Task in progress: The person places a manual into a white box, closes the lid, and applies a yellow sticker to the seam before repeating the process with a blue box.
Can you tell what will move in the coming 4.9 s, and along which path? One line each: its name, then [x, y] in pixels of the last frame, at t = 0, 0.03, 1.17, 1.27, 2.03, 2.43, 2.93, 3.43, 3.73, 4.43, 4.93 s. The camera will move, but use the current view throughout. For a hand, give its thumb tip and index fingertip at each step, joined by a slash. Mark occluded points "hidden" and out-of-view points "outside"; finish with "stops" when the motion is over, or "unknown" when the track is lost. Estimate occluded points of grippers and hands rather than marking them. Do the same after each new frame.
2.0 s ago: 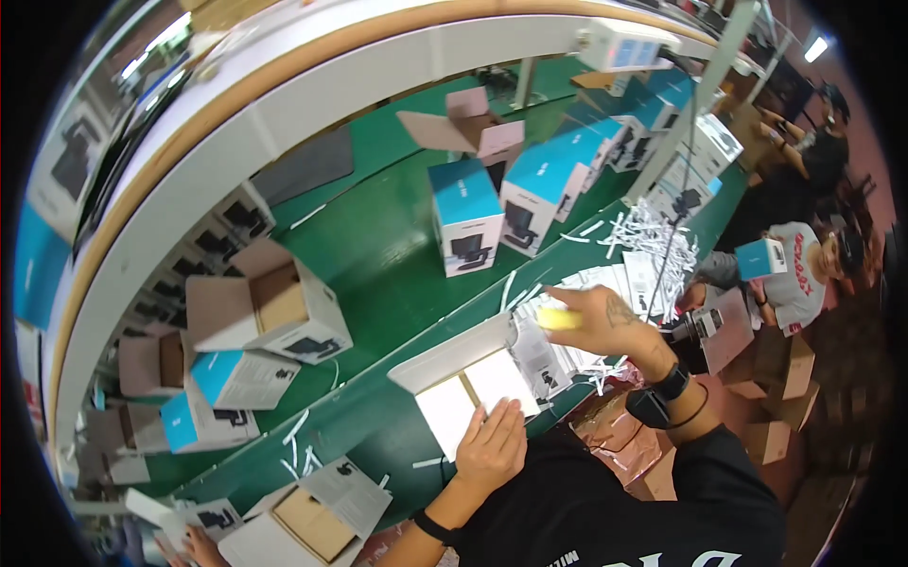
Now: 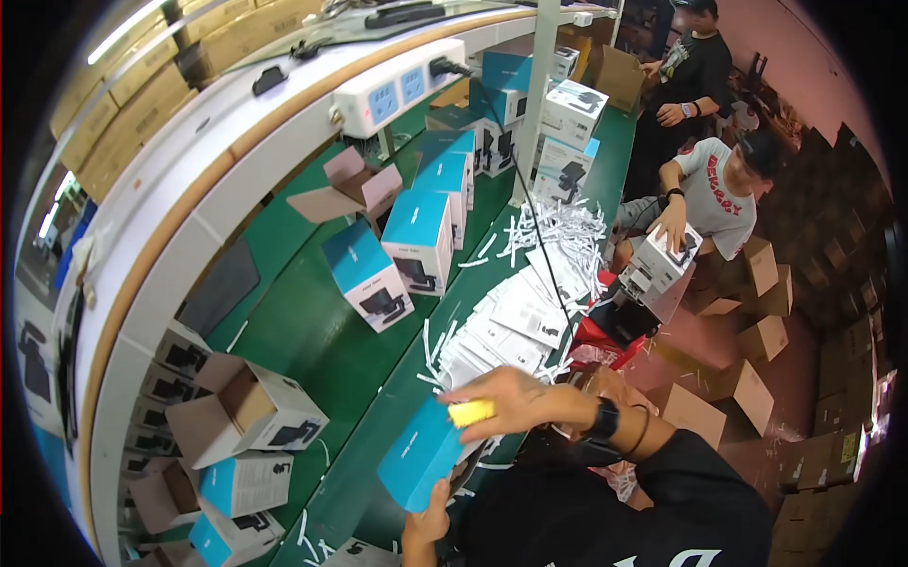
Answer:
yellow utility knife: [471, 412] [465, 414] [495, 456] [498, 456] [486, 468] [489, 475] [496, 473] [484, 472] [486, 481] [483, 480] [463, 462]
white and blue product box: [423, 454] [420, 456] [436, 468] [438, 468] [418, 461] [419, 453] [432, 445] [416, 469] [427, 467] [433, 477] [415, 465]
left hand: [444, 484]/[446, 464] [451, 482]/[449, 461] [468, 512]/[455, 489] [468, 515]/[457, 491] [464, 488]/[444, 460] [467, 477]/[438, 437] [463, 478]/[432, 433] [443, 514]/[392, 467] [443, 515]/[378, 477] [458, 510]/[433, 479] [437, 491]/[408, 466]
right hand: [477, 443]/[458, 408] [468, 442]/[446, 405] [495, 464]/[471, 446] [499, 462]/[474, 447] [477, 457]/[466, 458] [478, 464]/[470, 465] [478, 461]/[471, 458] [476, 469]/[470, 463] [480, 473]/[471, 471] [493, 487]/[444, 451] [466, 471]/[426, 436]

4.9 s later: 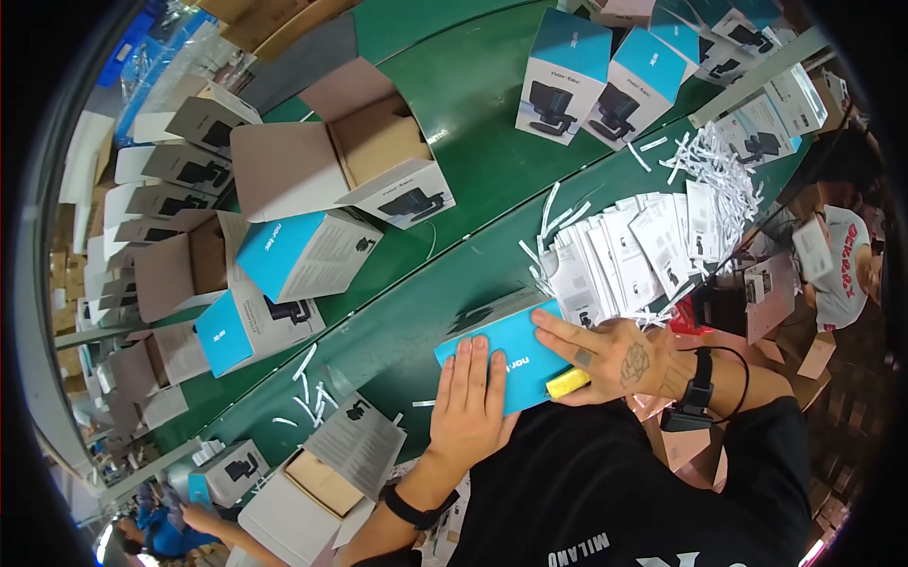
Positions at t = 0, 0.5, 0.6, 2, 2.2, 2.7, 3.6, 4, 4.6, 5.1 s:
yellow utility knife: [567, 383] [562, 372] [565, 380] [542, 317] [568, 315] [565, 321] [580, 392] [585, 384] [682, 203] [681, 200]
white and blue product box: [504, 354] [504, 346] [512, 352] [535, 373] [537, 369] [532, 376] [535, 361] [517, 362] [570, 62] [539, 58]
left hand: [510, 395]/[495, 351] [513, 389]/[491, 343] [499, 392]/[473, 347] [489, 358]/[484, 347] [495, 347]/[492, 340] [489, 363]/[471, 335] [543, 416]/[555, 356] [525, 413]/[554, 352] [609, 69]/[565, 21] [603, 45]/[564, 26]
right hand: [560, 390]/[544, 329] [561, 386]/[542, 321] [566, 397]/[547, 338] [547, 356]/[552, 328] [565, 349]/[569, 329] [566, 361]/[568, 332] [575, 413]/[569, 361] [589, 406]/[580, 355] [678, 214]/[684, 199] [679, 208]/[688, 192]

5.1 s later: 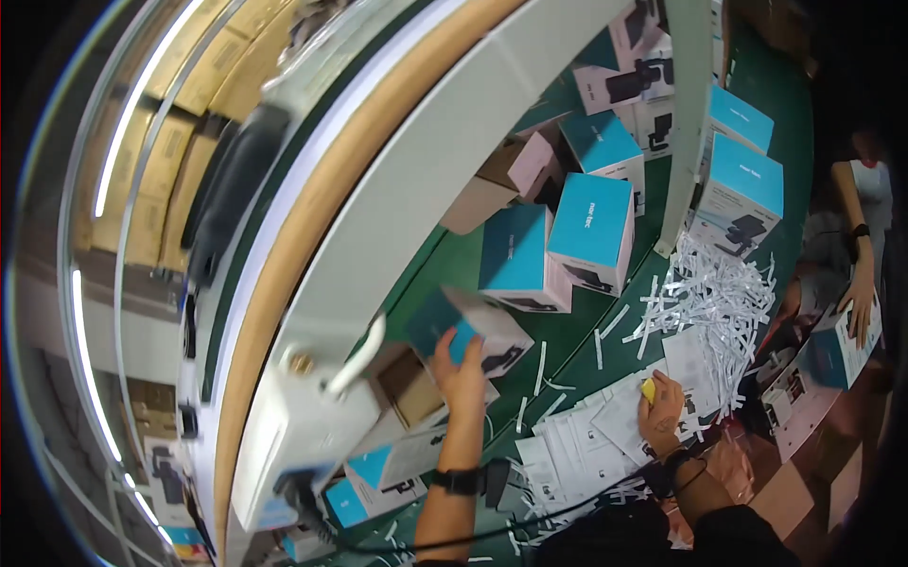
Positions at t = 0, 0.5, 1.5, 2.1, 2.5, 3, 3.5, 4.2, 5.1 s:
yellow utility knife: [648, 391] [651, 389] [653, 393] [501, 542] [483, 512] [438, 523] [462, 540] [489, 557] [554, 488]
white and blue product box: [471, 333] [411, 466] [411, 466] [411, 466] [411, 466] [411, 466] [411, 466] [411, 466] [474, 355]
white and blue product box: [511, 173] [521, 168] outside outside outside outside outside outside outside
white and blue product box: [411, 390] [411, 390] [411, 390] [464, 528] [456, 525] outside outside outside outside
white and blue product box: [390, 461] [390, 461] [390, 461] [390, 461] [390, 461] [390, 461] [390, 461] [390, 461] [448, 406]
left hand: [483, 338]/[452, 331] [467, 196]/[473, 200] outside outside outside outside outside outside [437, 420]/[426, 418]
right hand: [649, 399]/[656, 378] [652, 399]/[659, 380] [647, 407]/[652, 392] [503, 543]/[490, 523] [485, 518]/[481, 512] [447, 537]/[445, 533] [457, 563]/outside outside/[481, 557] [538, 498]/[541, 489]

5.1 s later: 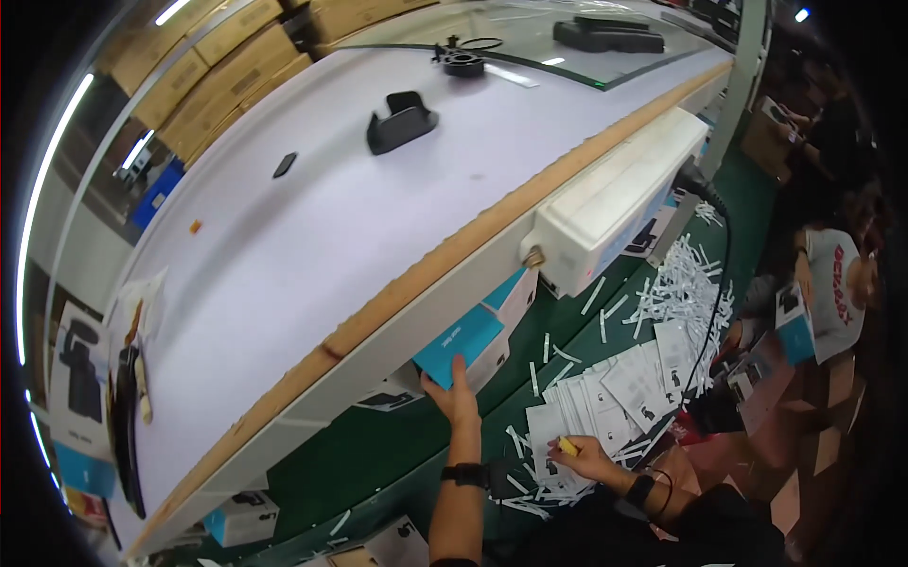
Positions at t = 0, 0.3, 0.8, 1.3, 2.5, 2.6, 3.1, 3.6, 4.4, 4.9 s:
yellow utility knife: [567, 447] [597, 441] [587, 431] [646, 397] [464, 545] [464, 550] [518, 473] [486, 527] [523, 509] [513, 518]
white and blue product box: [511, 295] [523, 279] [541, 255] stops
white and blue product box: [463, 352] [512, 321] stops
white and blue product box: [393, 390] [393, 390] [366, 344] [476, 461] [478, 507] [467, 502] [436, 548] outside [456, 545] [455, 541]
white paper manual: hidden hidden hidden [620, 377] [407, 530] [415, 532] [388, 537] outside hidden hidden
left hand: [455, 361]/[426, 368] [452, 340]/[438, 349] [329, 329]/[310, 320] [380, 469]/[383, 453] [426, 545]/[392, 530] [420, 542]/[388, 528] [406, 559]/[390, 544] outside [522, 555]/[484, 528] [516, 549]/[479, 525]
right hand: [552, 457]/[551, 450] [581, 449]/[591, 432] [600, 444]/[603, 420] [637, 405]/[646, 401] [460, 557]/[464, 540] [468, 558]/[465, 541] [505, 486]/[503, 472] [482, 540]/[460, 512] [523, 523]/[519, 505] [507, 530]/[505, 514]

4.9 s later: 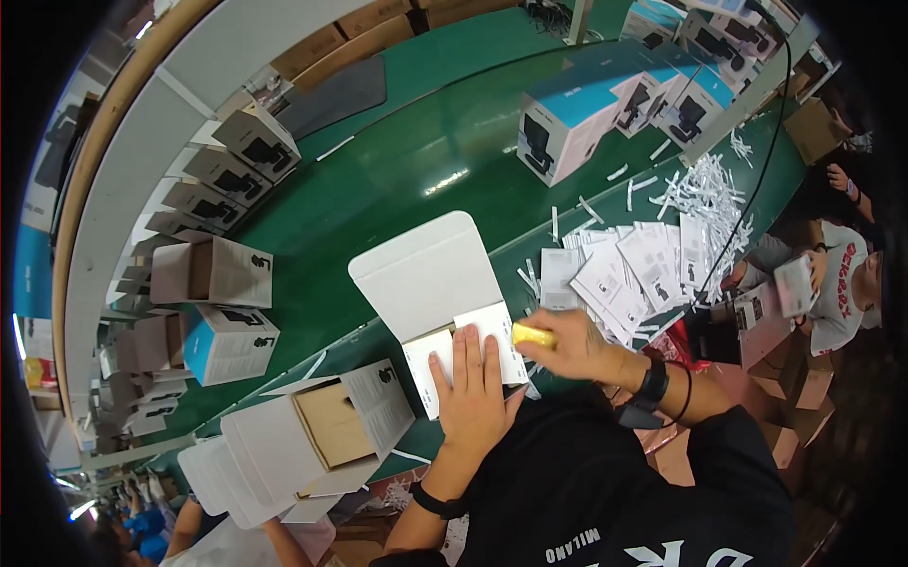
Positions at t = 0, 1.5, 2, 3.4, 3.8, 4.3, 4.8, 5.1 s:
yellow utility knife: [533, 336] [430, 373] [556, 241] [539, 374] [517, 360] [517, 366] [493, 388] [567, 361]
white and blue product box: [461, 352] [482, 301] [447, 346] [474, 342] [461, 339] [457, 338] [461, 344] [442, 356]
white adhesive backing strip: hidden hidden hidden [495, 369] [484, 356] [479, 355] [454, 397] [528, 361]
left hand: [522, 389]/[490, 341] [530, 377]/[527, 361] [511, 374]/[495, 358] [483, 382]/[475, 355] [478, 375]/[468, 348] [478, 373]/[458, 343] [480, 389]/[463, 359] [458, 390]/[455, 373]
right hand: [524, 351]/[524, 330] [435, 378]/[445, 360] [554, 252]/[575, 246] [535, 383]/[547, 368] [509, 370]/[522, 351] [500, 374]/[516, 336] [492, 394]/[494, 369] [558, 391]/[557, 362]

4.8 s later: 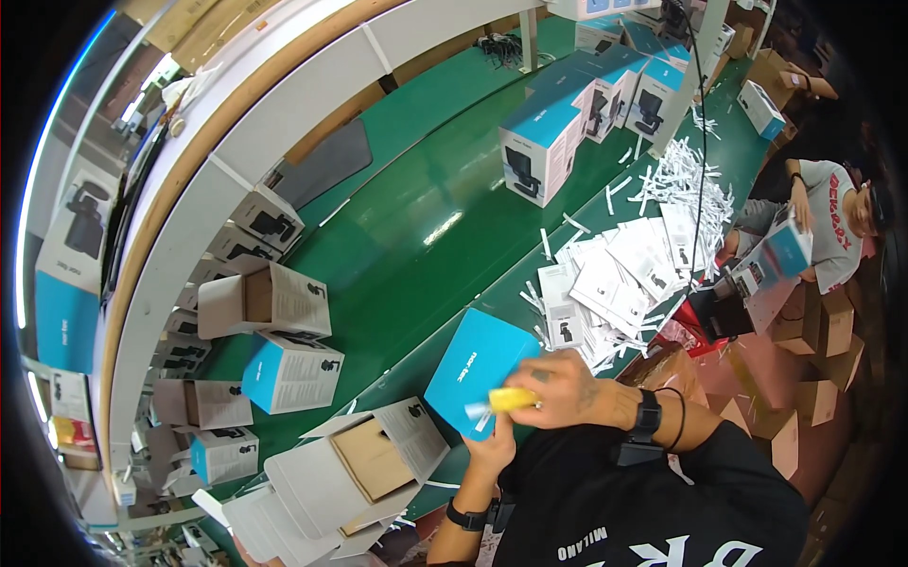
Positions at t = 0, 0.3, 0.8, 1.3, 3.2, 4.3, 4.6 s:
yellow utility knife: [512, 400] [574, 365] [561, 357] [566, 380] [565, 423] [610, 346] [634, 317]
white and blue product box: [480, 371] [454, 393] [486, 433] [482, 396] [492, 402] [480, 223] [480, 223]
white adhesive backing strip: [480, 414] [541, 373] hidden hidden hidden hidden hidden
left hand: [504, 408]/[483, 384] [483, 411]/[478, 397] [525, 424]/[528, 403] [497, 434]/[456, 411] [516, 428]/[506, 364] [518, 275]/[492, 220] [540, 458]/[523, 442]
right hand: [512, 406]/[510, 383] [573, 394]/[566, 368] [563, 384]/[547, 355] [553, 392]/[546, 374] [552, 414]/[545, 401] [609, 348]/[609, 336] [628, 321]/[627, 302]

